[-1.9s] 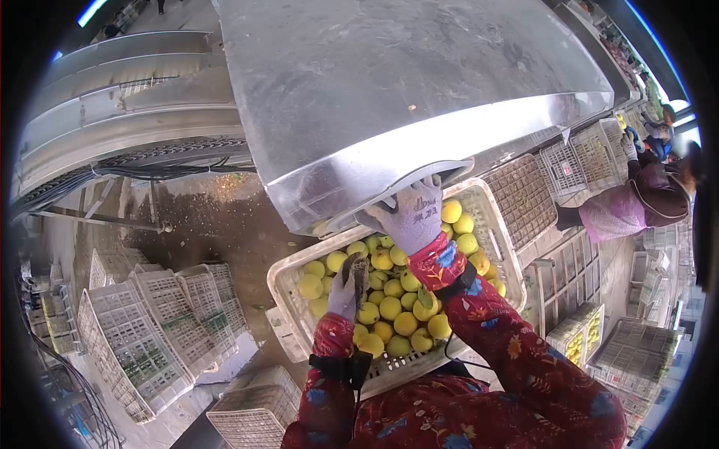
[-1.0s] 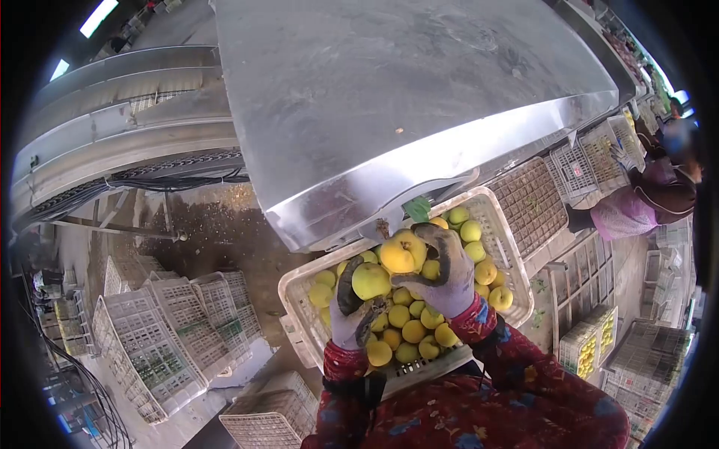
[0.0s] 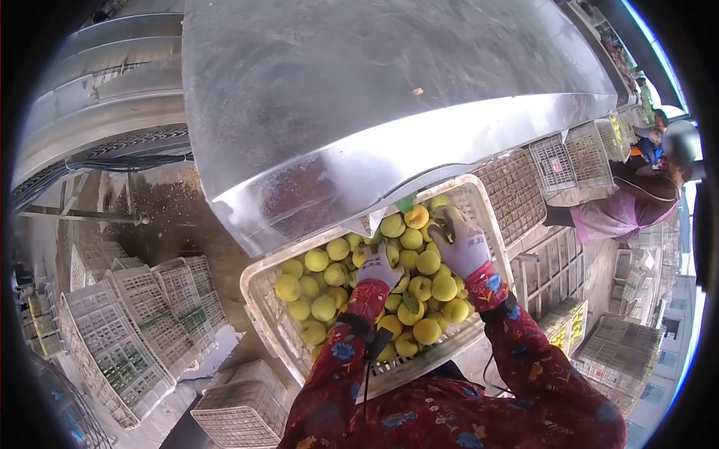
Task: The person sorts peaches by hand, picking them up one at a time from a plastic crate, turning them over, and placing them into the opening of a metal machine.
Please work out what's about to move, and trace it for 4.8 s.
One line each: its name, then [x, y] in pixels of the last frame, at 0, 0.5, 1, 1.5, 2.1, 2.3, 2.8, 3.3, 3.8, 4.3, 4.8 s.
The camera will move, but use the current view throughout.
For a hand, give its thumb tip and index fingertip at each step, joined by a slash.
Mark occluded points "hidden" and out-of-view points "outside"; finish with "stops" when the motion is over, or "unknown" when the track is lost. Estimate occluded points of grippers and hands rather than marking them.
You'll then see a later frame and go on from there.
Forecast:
green peach: [389, 256] [348, 265] [322, 292] [365, 244] hidden hidden hidden hidden hidden hidden hidden
yellow-green peach: [392, 226] [381, 243] [358, 204] hidden hidden hidden hidden hidden hidden hidden hidden
yellow-green peach: hidden hidden hidden hidden [424, 263] [421, 286] [358, 219] [369, 207] [375, 184] [380, 169] [353, 203]
yellow peach: hidden hidden hidden hidden [428, 334] [387, 315] [314, 305] [364, 253] hidden hidden hidden
golden peach: hidden hidden hidden hidden hidden hidden hidden hidden hidden [412, 310] [395, 328]
left hand: [401, 262]/[381, 240] [342, 265]/[348, 255] [295, 309]/[315, 265] [350, 282]/[330, 240] [430, 346]/[434, 318] [399, 329]/[388, 293] [314, 325]/[297, 281] [341, 304]/[324, 257] [388, 325]/[371, 295] [425, 337]/[422, 306] [405, 346]/[386, 310]
right hand: [430, 233]/[437, 216] [371, 261]/[392, 224] [351, 222]/[384, 182] [363, 276]/[385, 226] [428, 279]/[421, 249] [432, 309]/[424, 261] [369, 243]/[382, 196] [357, 278]/[380, 229] [419, 254]/[438, 225] [392, 187]/[390, 159] [343, 221]/[372, 189]

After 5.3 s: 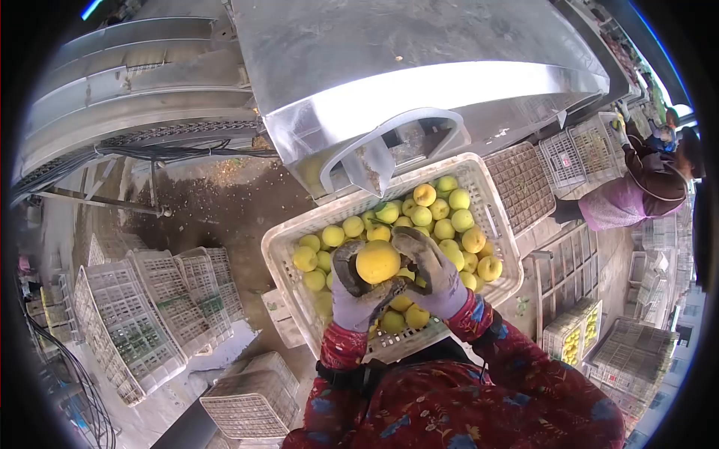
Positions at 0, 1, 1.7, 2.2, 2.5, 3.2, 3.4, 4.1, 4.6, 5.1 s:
yellow-green peach: hidden [403, 248] [406, 253] [388, 245] [370, 177] hidden hidden hidden hidden hidden
yellow peach with brown patch: hidden hidden hidden hidden hidden [353, 309] [354, 285] [381, 185] hidden hidden
yellow-green peach: hidden hidden hidden hidden hidden hidden hidden hidden [390, 258] [401, 233]
left hand: [393, 285]/[360, 246] [379, 278]/[371, 256] [392, 298]/[385, 280] [394, 270]/[370, 234] [358, 215]/[349, 190] [367, 318]/[352, 290] [368, 306]/[342, 263] [351, 244]/[333, 202] [364, 303]/[363, 270] [359, 274]/[348, 248]
right hand: [393, 290]/[397, 242] [364, 166]/[383, 134] [417, 267]/[403, 230] [399, 273]/[404, 224] [377, 204]/[390, 161] [390, 314]/[388, 282] [393, 313]/[400, 265] [372, 213]/[403, 168] [390, 293]/[380, 269] [395, 256]/[409, 212]

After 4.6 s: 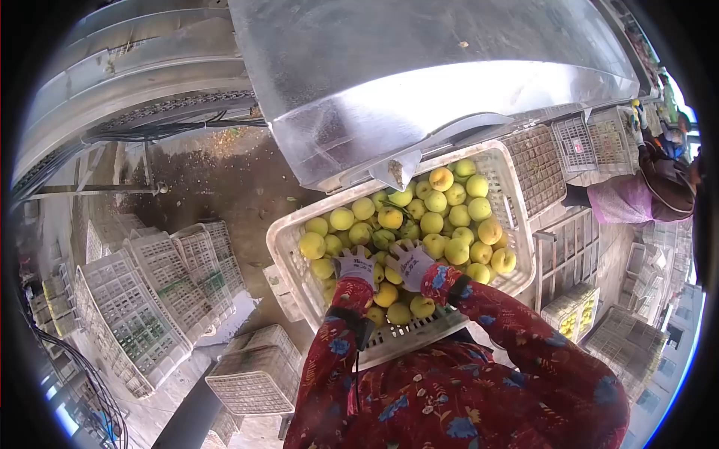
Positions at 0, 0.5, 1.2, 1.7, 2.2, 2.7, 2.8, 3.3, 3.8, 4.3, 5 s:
yellow-green peach: [403, 247] [426, 237] hidden hidden hidden hidden hidden hidden hidden hidden hidden
blemished yellow peach: [357, 254] [368, 257] [360, 229] [405, 183] hidden hidden hidden hidden hidden hidden hidden
pale green peach: hidden hidden [376, 266] [371, 247] [364, 214] hidden hidden hidden hidden hidden hidden
yellow peach: hidden hidden hidden hidden hidden [438, 245] [438, 245] [436, 258] [399, 216] hidden hidden
large pale green peach: hidden hidden hidden hidden hidden hidden hidden [398, 282] [370, 257] [367, 227] [389, 228]
yellow peach: hidden hidden hidden hidden hidden hidden hidden hidden [345, 229] [336, 208] [352, 221]
left hand: [374, 291]/[373, 256] [375, 272]/[361, 240] [347, 256]/[353, 215] [344, 226]/[355, 204] [338, 222]/[358, 189] [408, 299]/[396, 277] [405, 319]/[400, 293] [406, 303]/[394, 262] [390, 286]/[366, 232] [385, 253]/[351, 205] [373, 253]/[357, 206]
right hand: [403, 283]/[393, 258] [419, 263]/[435, 213] [413, 183]/[438, 138] [398, 207]/[420, 169] [398, 180]/[428, 132] [412, 169]/[439, 131] [435, 237]/[433, 208] [435, 283]/[435, 232] [404, 255]/[406, 191] [421, 164]/[435, 120] [400, 256]/[409, 193]

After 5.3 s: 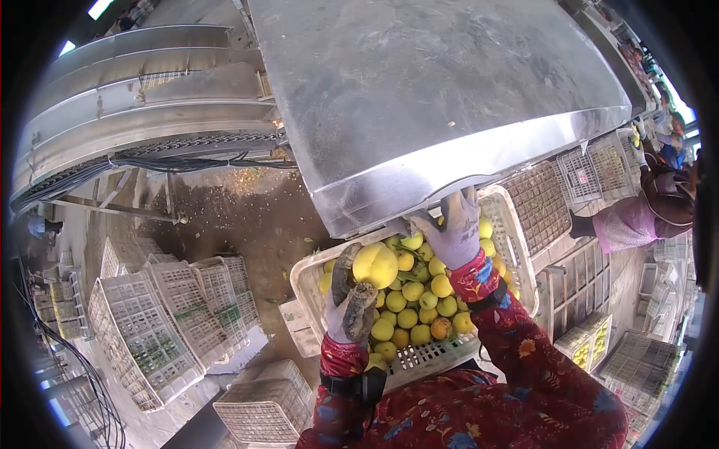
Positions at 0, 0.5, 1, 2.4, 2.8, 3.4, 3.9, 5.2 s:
yellow-green peach: hidden [414, 288] [436, 281] hidden hidden hidden hidden hidden
pale yellow peach: hidden hidden hidden [423, 298] [420, 246] hidden hidden hidden
yellow-green peach: hidden hidden hidden [400, 324] [388, 296] [410, 225] hidden hidden
left hand: [367, 285]/[354, 246] [380, 289]/[373, 272] [429, 341]/[424, 316] [405, 333]/[394, 310] [390, 316]/[372, 280] [370, 291]/[357, 256] [377, 307]/[366, 289] [367, 285]/[351, 262]
right hand: [412, 220]/[429, 181] [390, 213]/[414, 185] [438, 297]/[433, 268] [431, 314]/[420, 281] [416, 268]/[428, 218] [407, 251]/[431, 214] [413, 298]/[411, 285] [392, 209]/[415, 182]

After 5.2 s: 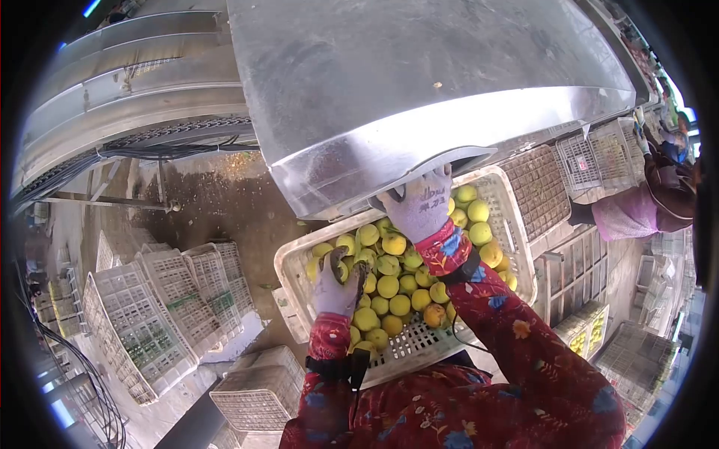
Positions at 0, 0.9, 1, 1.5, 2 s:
large green peach: hidden [437, 236] [416, 211] hidden hidden
left hand: [355, 270]/[338, 246] [337, 272]/[334, 251] [341, 280]/[339, 254] [355, 278]/[334, 253] [343, 283]/[350, 267]
right hand: [378, 188]/[404, 158] [442, 260]/[444, 211] [421, 231]/[428, 189] [417, 200]/[429, 180] [391, 284]/[391, 241]

